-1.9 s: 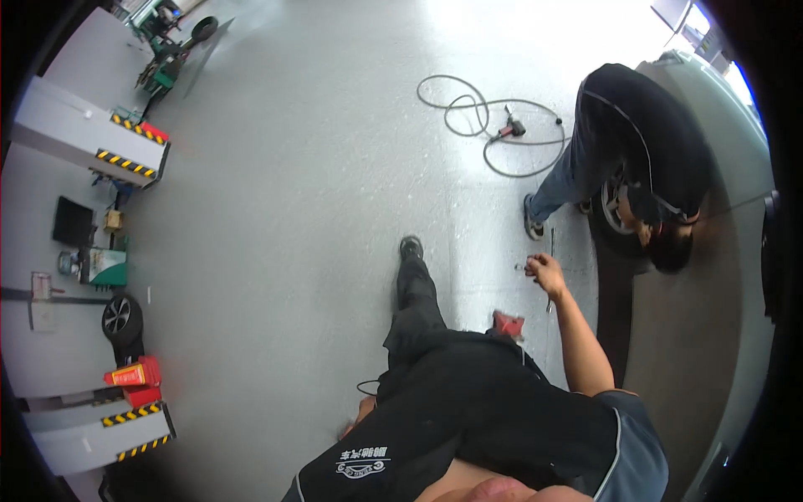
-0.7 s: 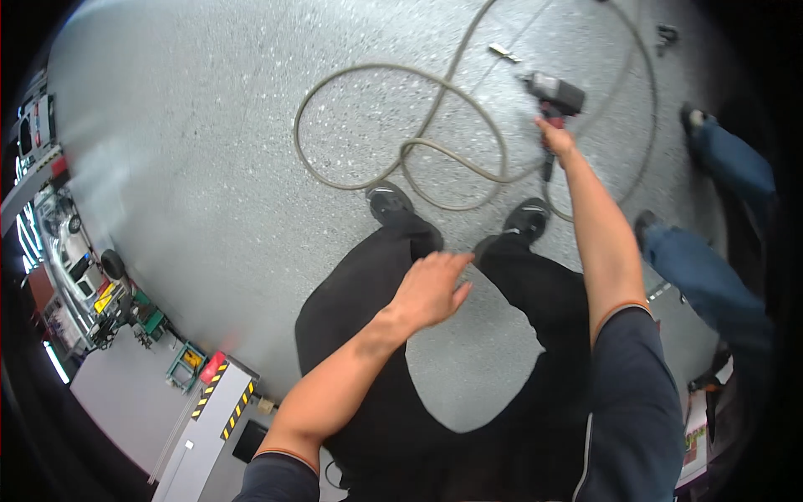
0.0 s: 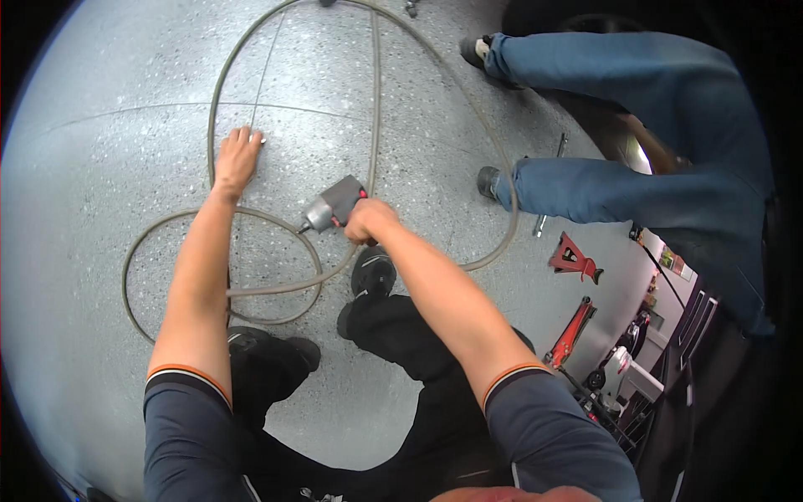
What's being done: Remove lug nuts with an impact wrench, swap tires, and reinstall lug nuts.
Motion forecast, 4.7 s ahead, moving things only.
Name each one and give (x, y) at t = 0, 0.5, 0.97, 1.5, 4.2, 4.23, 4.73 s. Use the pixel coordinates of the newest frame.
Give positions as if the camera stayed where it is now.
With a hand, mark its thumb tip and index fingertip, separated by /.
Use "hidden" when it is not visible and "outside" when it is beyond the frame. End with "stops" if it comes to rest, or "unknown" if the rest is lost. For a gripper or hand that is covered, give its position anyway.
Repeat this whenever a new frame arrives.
red and grey impact wrench: (338, 205) (346, 434) hidden hidden (685, 402) (685, 402) (690, 370)
grey air hose: (320, 279) (283, 282) outside (326, 480) (615, 352) (619, 346) (636, 305)
chrome socket: (257, 138) (213, 386) outside outside hidden hidden hidden
left hand: (248, 149)/(254, 134) (290, 407)/(292, 417) outside outside (601, 401)/(598, 399) (603, 396)/(601, 396) (645, 338)/(634, 340)
right hand: (363, 235)/(365, 234) (390, 438)/(395, 425) outside unknown

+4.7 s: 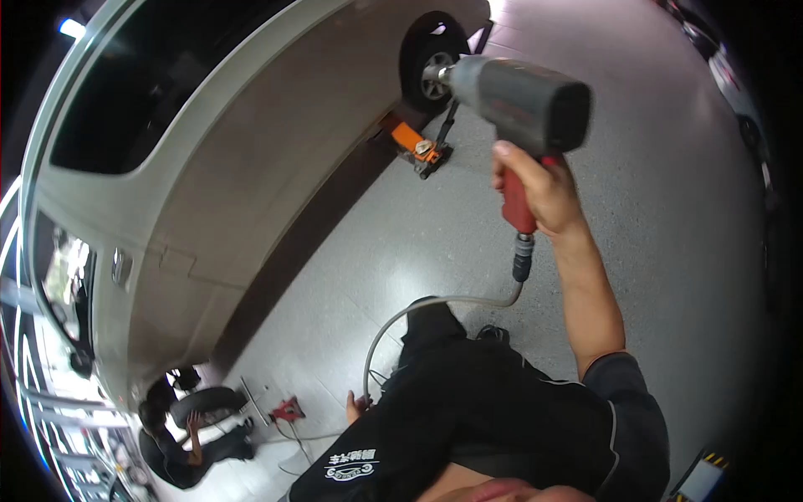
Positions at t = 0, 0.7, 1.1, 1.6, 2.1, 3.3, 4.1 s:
red and grey impact wrench: (527, 110) (609, 12) outside outside (469, 77) (478, 96) (486, 101)
grey air hose: (399, 314) (494, 186) (530, 37) (470, 56) (456, 102) (464, 102) (459, 138)
chrome socket: hidden outside outside outside (446, 69) (447, 78) (458, 96)
left hand: (351, 388)/(370, 393) (459, 256)/(456, 259) (470, 193)/(467, 194) (467, 25)/(465, 32) (448, 69)/(455, 68) (440, 71)/(445, 70) (421, 159)/(427, 167)
right hand: (496, 151)/(493, 155) (586, 28)/(578, 16) outside outside (473, 82)/(471, 78) (477, 95)/(472, 93) (491, 104)/(489, 107)

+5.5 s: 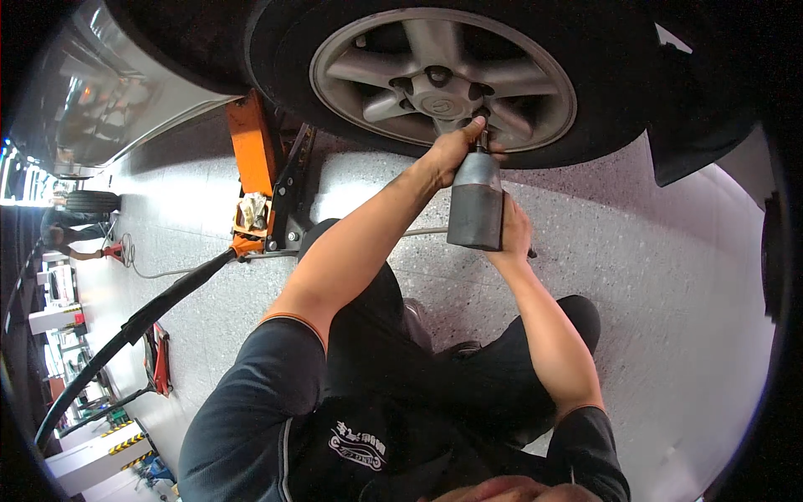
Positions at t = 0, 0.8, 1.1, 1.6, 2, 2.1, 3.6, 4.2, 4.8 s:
red and grey impact wrench: (476, 203) (471, 238) (471, 259) (457, 189) (444, 194) (442, 188) (432, 202) (428, 183) (428, 200)
grey air hose: (424, 231) (433, 229) (440, 194) (397, 200) (395, 201) (394, 201) (390, 210) stops
chrome socket: (483, 133) (478, 151) (460, 149) (445, 87) (440, 91) (440, 89) (438, 93) stops
left hand: (480, 117)/(495, 136) (477, 118)/(486, 136) (443, 93)/(464, 100) (429, 91)/(451, 113) (433, 105)/(457, 122) (433, 101)/(456, 119) (420, 73)/(455, 98) (431, 78)/(442, 98) (418, 67)/(445, 90)
right hand: (484, 222)/(497, 196) (488, 238)/(498, 208) (483, 241)/(489, 216) (452, 207)/(461, 185) (437, 222)/(456, 185) (435, 216)/(454, 181) (430, 216)/(462, 171) (426, 211)/(454, 171) (429, 215)/(456, 175)

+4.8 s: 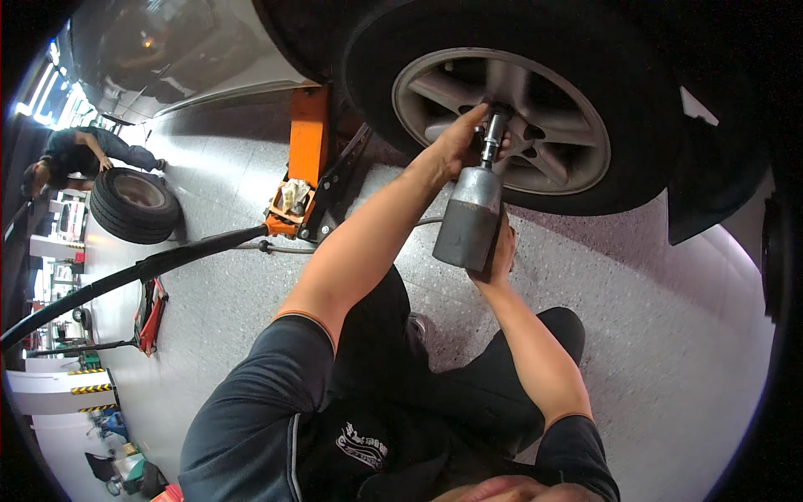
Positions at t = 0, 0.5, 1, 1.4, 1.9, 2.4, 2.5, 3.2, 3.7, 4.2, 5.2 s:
red and grey impact wrench: (469, 218) (470, 290) (443, 257) (465, 235) (461, 214) (457, 211) (458, 215) (433, 270) (424, 312) (476, 261) (463, 213)
grey air hose: (429, 220) (398, 214) (377, 213) (411, 216) (415, 221) (203, 212) (204, 212) (479, 204) (471, 197) (408, 228) (420, 228)
chrome socket: (494, 131) (490, 180) (427, 152) (478, 152) (479, 132) (478, 136) (479, 139) (431, 161) (419, 226) (475, 175) (479, 150)
chrome lug nut: hidden hidden hidden hidden hidden hidden hidden (422, 120) (347, 100) hidden hidden
left hand: (486, 101)/(503, 126) (439, 91)/(463, 97) (264, 193)/(259, 189) (321, 157)/(317, 151) (478, 138)/(484, 155) (479, 165)/(487, 159) (479, 170)/(488, 162) (404, 109)/(444, 123) (334, 104)/(384, 93) (290, 195)/(280, 199) (487, 161)/(487, 167)
right hand: (466, 234)/(498, 202) (454, 259)/(463, 242) (441, 249)/(445, 236) (465, 244)/(481, 227) (470, 225)/(485, 205) (460, 217)/(481, 202) (462, 221)/(485, 204) (458, 255)/(463, 235) (447, 273)/(445, 262) (486, 266)/(493, 260) (478, 222)/(489, 207)

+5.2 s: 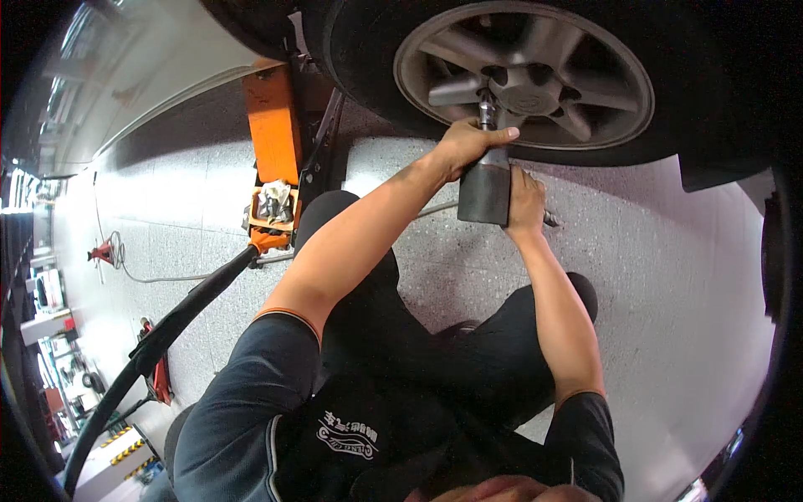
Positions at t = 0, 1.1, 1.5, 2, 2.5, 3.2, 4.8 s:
red and grey impact wrench: (484, 186) (493, 286) (508, 258) (509, 209) (509, 192) (505, 210) (372, 309)
grey air hose: (435, 208) (408, 204) (439, 207) (439, 223) (459, 220) (457, 215) (404, 211)
chrome socket: (487, 109) (517, 181) (511, 141) (511, 131) (512, 126) (516, 143) (333, 248)
chrome lug nut: hidden (497, 109) (338, 81) hidden hidden hidden hidden
left hand: (510, 126)/(505, 130) (501, 115)/(536, 120) (340, 88)/(344, 98) (272, 181)/(254, 180) (516, 123)/(520, 135) (513, 120)/(525, 138) (267, 202)/(259, 193)
right hand: (499, 191)/(509, 172) (511, 249)/(522, 235) (510, 259)/(525, 237) (517, 228)/(529, 205) (525, 202)/(535, 179) (525, 219)/(533, 188) (417, 282)/(393, 272)

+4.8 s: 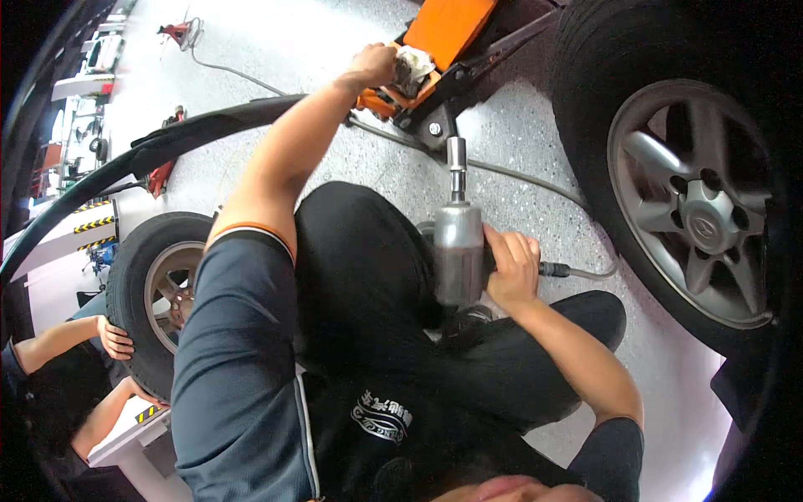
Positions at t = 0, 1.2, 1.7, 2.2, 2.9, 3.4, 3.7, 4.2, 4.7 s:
red and grey impact wrench: (459, 254) (353, 181) stops
grey air hose: (514, 173) (489, 188) stops
chrome socket: (457, 159) (333, 125) stops
tire with five-spoke silver rim: (700, 211) (700, 211) (709, 214) (707, 303) (660, 463) (585, 476) (489, 389) outside (329, 424)
left hand: (407, 66)/(404, 53) (381, 222)/(416, 178) unknown
right hand: (504, 255)/(493, 229) (437, 193)/(437, 191) (687, 295)/(693, 251) (647, 357)/(676, 328) outside/(624, 500) outside outside outside/(484, 495) outside/(469, 486)

